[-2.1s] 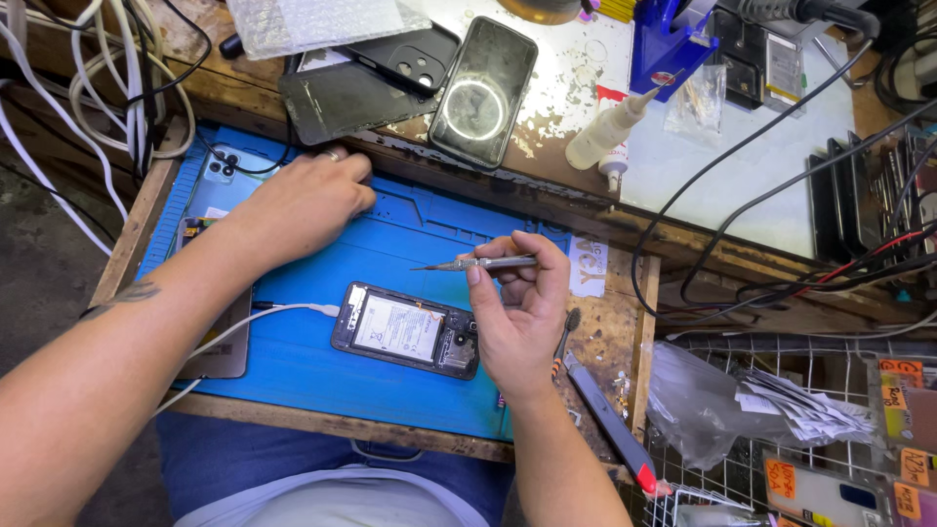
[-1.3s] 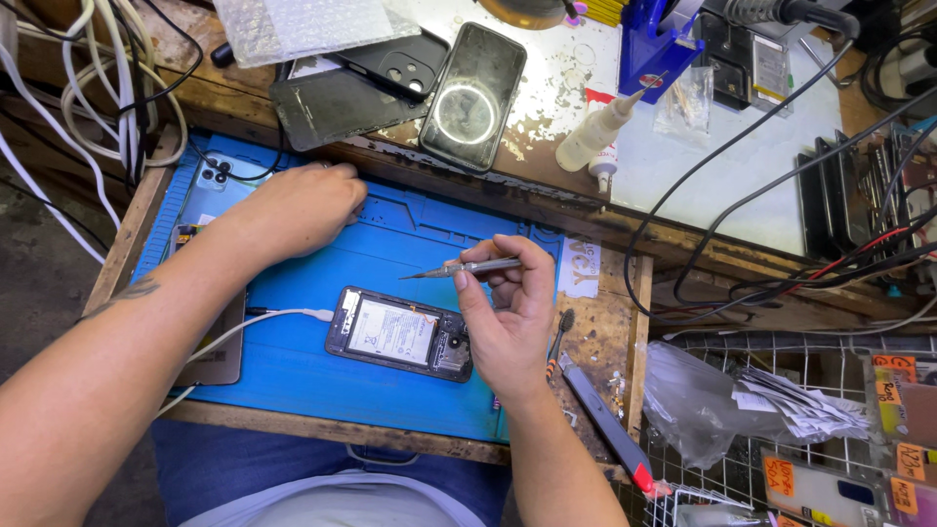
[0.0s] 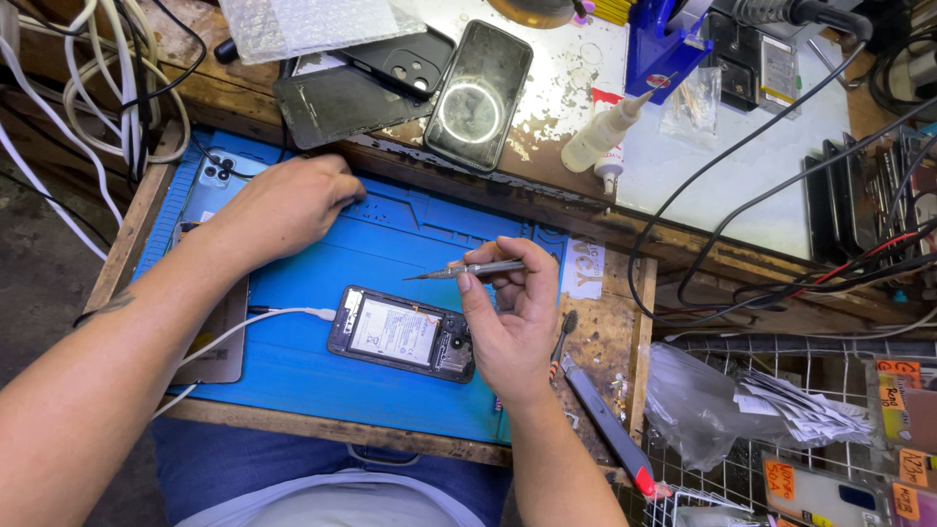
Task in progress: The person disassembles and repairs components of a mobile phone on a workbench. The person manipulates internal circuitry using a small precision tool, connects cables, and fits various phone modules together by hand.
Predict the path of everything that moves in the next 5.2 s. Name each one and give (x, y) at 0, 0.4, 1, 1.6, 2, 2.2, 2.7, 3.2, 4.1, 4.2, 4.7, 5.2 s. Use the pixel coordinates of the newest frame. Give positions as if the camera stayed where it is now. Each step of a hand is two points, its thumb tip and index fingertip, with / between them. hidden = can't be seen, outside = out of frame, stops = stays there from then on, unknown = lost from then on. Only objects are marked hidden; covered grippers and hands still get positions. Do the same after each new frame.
silver precision screwdriver: (468, 269) (467, 270) (470, 269) (471, 265) (452, 290) (440, 297) (436, 304) (437, 306) (399, 315) (389, 316) (373, 320) hidden
left hand: (341, 203)/(355, 198) (355, 210)/(343, 213) (375, 216)/(364, 217) (368, 231)/(362, 223) (369, 312)/(374, 283) (372, 314)/(378, 286) (368, 320)/(378, 293) (370, 320)/(380, 294) (364, 334)/(364, 308) (357, 339)/(362, 309) (344, 354)/(356, 312) (315, 371)/(327, 344)
right hand: (461, 281)/(498, 241) (461, 282)/(499, 241) (463, 282)/(500, 242) (468, 275)/(507, 236) (443, 303)/(488, 258) (437, 311)/(476, 265) (435, 317)/(469, 270) (435, 321)/(466, 274) (394, 327)/(407, 278) (382, 328)/(393, 282) (373, 335)/(370, 305) (332, 345)/(350, 331)

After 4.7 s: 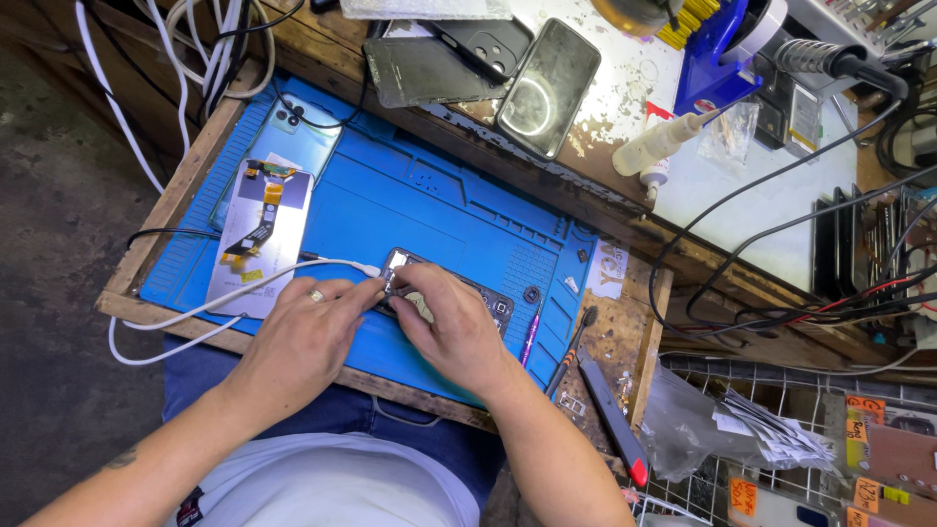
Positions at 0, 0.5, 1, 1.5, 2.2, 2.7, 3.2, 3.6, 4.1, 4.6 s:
silver precision screwdriver: (397, 288) hidden hidden hidden hidden hidden hidden hidden hidden (491, 258)
left hand: (358, 319)/(377, 280) (327, 331)/(345, 306) (341, 352)/(351, 327) (339, 352)/(347, 327) (339, 352)/(350, 326) (339, 352)/(359, 313) (339, 355)/(360, 313) (336, 358)/(350, 326) (334, 358)/(351, 319) (355, 356)/(356, 311)
right hand: (392, 304)/(398, 273) (356, 305)/(375, 294) (354, 315)/(376, 293) (374, 326)/(377, 295) (382, 313)/(378, 299) (394, 316)/(404, 309) (401, 327)/(396, 317) (387, 332)/(384, 326) (375, 328)/(378, 322) (489, 280)/(495, 262)

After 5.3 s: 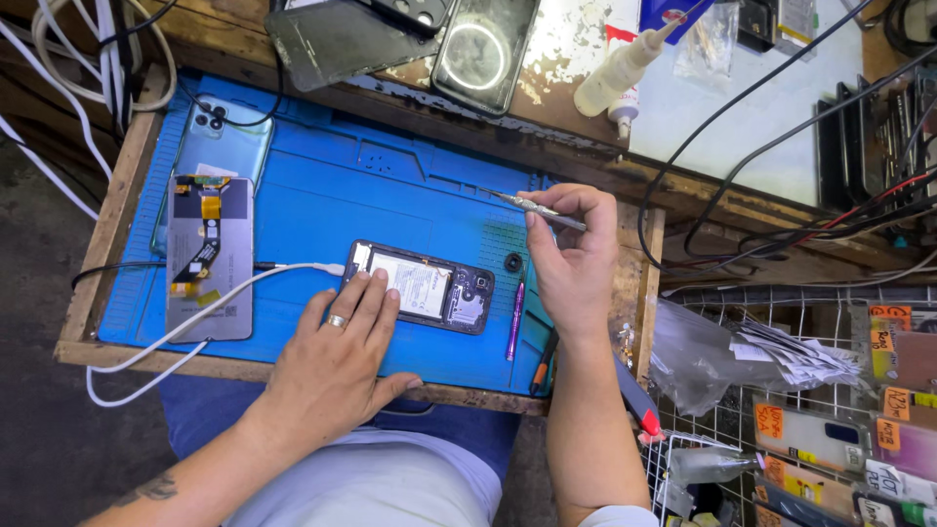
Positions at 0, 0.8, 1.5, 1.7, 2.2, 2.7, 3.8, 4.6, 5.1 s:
silver precision screwdriver: (537, 209) (562, 210) (540, 222) (529, 233) (519, 240) (500, 251) (476, 264) hidden hidden
left hand: (414, 380)/(388, 294) (360, 157)/(350, 167) (416, 201)/(416, 208) (434, 234)/(436, 248) (435, 237)/(440, 254) (455, 267)/(456, 263) (424, 330)/(441, 264) (424, 339)/(449, 269) (425, 337)/(449, 269)
right hand: (530, 217)/(556, 207) (550, 213)/(587, 202) (532, 229)/(583, 201) (521, 242)/(573, 207) (509, 251)/(556, 218) (493, 258)/(515, 226) (471, 270)/(491, 256) (473, 270)/(498, 267) (466, 262)/(493, 261)

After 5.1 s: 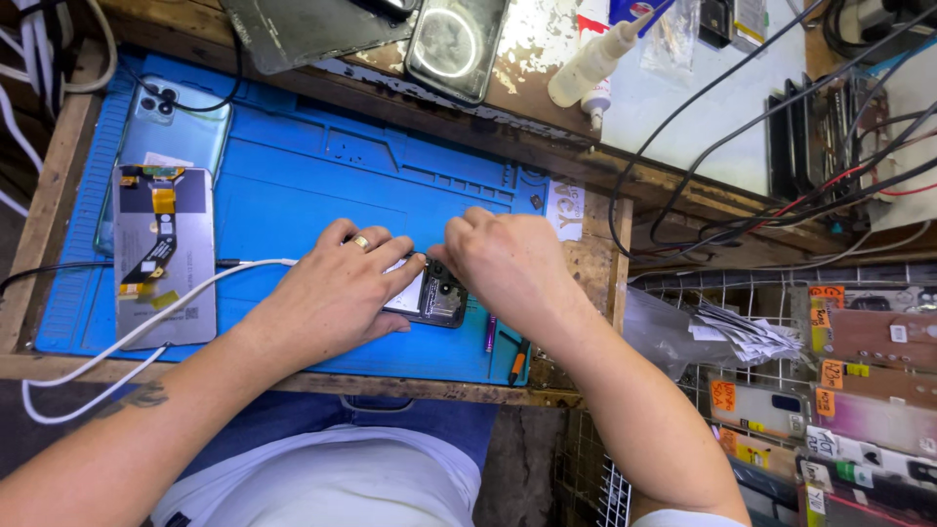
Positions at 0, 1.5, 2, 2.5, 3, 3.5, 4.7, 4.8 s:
silver precision screwdriver: hidden (499, 229) (558, 214) (551, 211) (543, 215) (506, 236) (503, 272) (498, 273)
left hand: (400, 331)/(423, 261) (418, 507)/(440, 472) (440, 381)/(476, 348) (317, 149)/(312, 155) (340, 149)/(327, 151) (422, 268)/(417, 274) (410, 284)/(418, 295) (409, 287)/(417, 298)
right hand: (440, 253)/(468, 252) (508, 241)/(514, 228) (555, 218)/(594, 200) (549, 215)/(596, 197) (537, 218)/(582, 197) (499, 247)/(541, 201) (488, 284)/(544, 242) (485, 285)/(541, 245)

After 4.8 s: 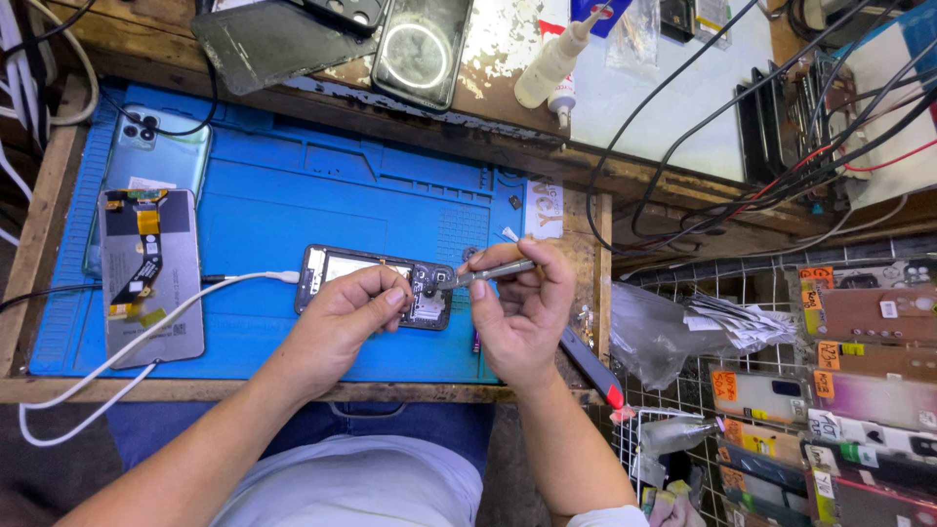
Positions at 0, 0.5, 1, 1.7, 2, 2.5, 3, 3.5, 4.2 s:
silver precision screwdriver: (485, 274) (475, 284) (468, 295) (468, 302) (474, 296) (470, 284) (474, 286) (470, 289) (459, 279)
left hand: (401, 294)/(410, 305) (403, 297)/(410, 307) (399, 294)/(405, 308) (408, 304)/(414, 308) (413, 301)/(419, 303) (416, 306)/(415, 296) (415, 307)/(412, 296) (416, 307)/(414, 297) (398, 304)/(427, 284)
right hand: (473, 286)/(524, 243) (467, 298)/(512, 257) (457, 307)/(497, 277) (464, 313)/(510, 284) (470, 311)/(518, 276) (464, 297)/(500, 254) (468, 300)/(511, 255) (467, 305)/(506, 261) (453, 290)/(477, 254)

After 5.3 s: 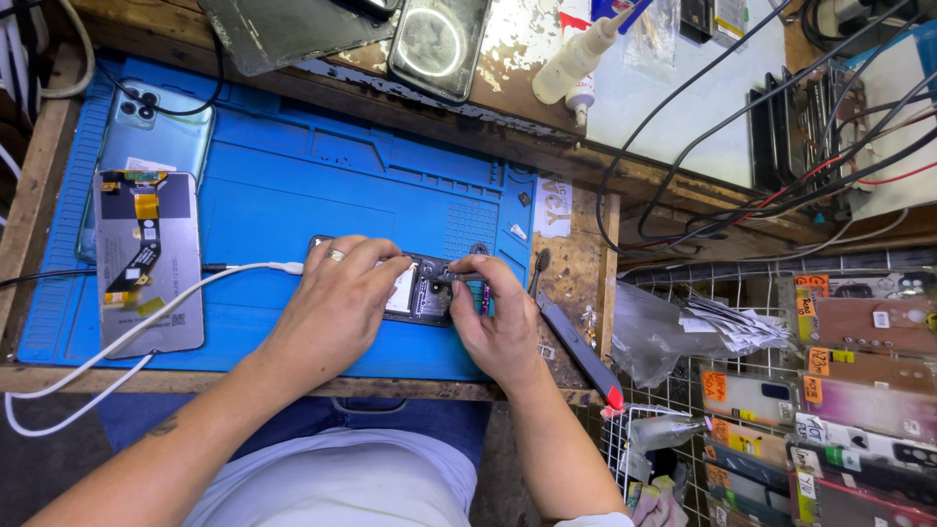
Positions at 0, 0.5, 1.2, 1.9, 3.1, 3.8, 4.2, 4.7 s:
silver precision screwdriver: (463, 277) (463, 277) (466, 276) (463, 279) (443, 281) (451, 268) hidden hidden
left hand: (386, 293)/(405, 263) (382, 304)/(393, 269) (382, 306)/(391, 272) (384, 307)/(392, 276) (374, 328)/(369, 249) (395, 323)/(392, 236) (126, 322)/(109, 285) outside
right hand: (455, 284)/(477, 256) (457, 284)/(479, 256) (459, 283)/(484, 254) (458, 286)/(481, 257) (447, 284)/(464, 278) (448, 264)/(470, 261) (451, 270)/(481, 272) (460, 281)/(468, 276)

